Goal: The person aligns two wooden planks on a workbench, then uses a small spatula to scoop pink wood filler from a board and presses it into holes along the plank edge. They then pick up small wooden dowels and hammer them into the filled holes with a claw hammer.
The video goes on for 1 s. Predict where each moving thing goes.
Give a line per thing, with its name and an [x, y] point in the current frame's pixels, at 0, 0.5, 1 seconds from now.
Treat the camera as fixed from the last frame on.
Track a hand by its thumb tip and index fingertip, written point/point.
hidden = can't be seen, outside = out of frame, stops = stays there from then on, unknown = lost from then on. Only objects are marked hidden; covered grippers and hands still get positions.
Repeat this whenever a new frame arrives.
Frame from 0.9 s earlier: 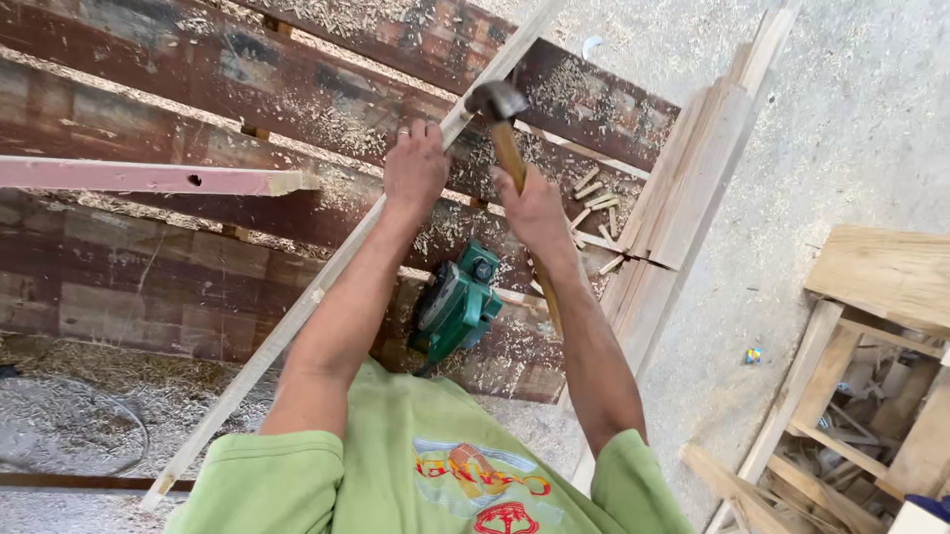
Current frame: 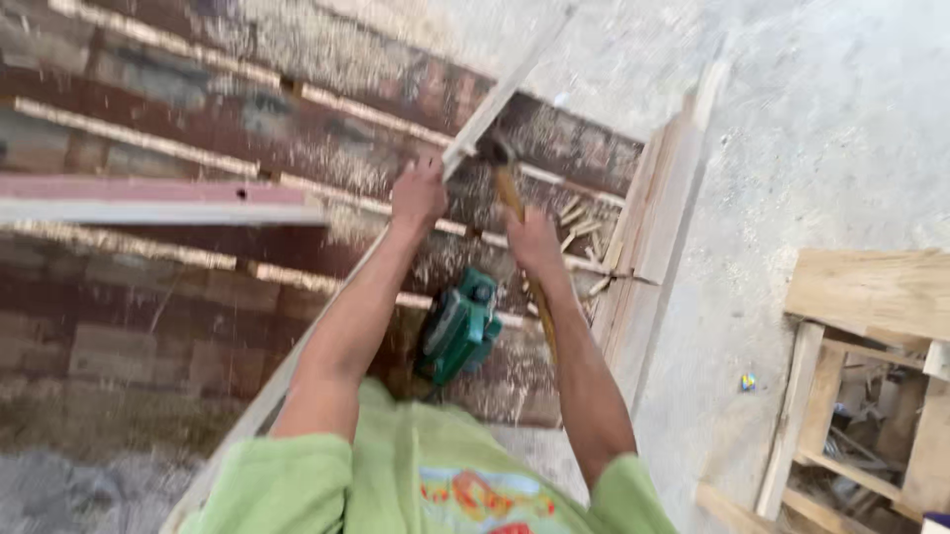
claw hammer with wooden handle: [512, 208] [574, 375] [549, 376]
long pale wooden plank with dowels: [371, 255] [322, 322] [320, 316]
left hand: [441, 178]/[437, 162] [395, 287]/[399, 270] [398, 301]/[401, 277]
right hand: [505, 225]/[515, 239] [568, 362]/[563, 383] [539, 378]/[536, 394]

